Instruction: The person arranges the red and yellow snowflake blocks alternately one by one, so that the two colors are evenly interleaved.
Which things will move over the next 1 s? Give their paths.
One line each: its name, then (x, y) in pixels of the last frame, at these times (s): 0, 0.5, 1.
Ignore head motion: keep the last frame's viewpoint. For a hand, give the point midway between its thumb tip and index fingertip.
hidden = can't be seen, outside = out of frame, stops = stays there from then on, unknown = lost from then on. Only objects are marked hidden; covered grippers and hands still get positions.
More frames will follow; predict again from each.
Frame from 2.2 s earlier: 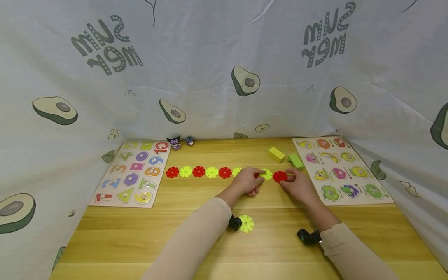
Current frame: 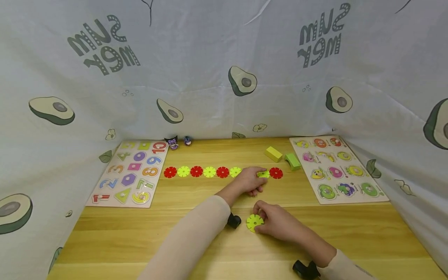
yellow snowflake block: (255, 223) (279, 202) (293, 178)
left hand: (277, 176) (285, 174) (284, 174)
right hand: (263, 224) (290, 200) (307, 177)

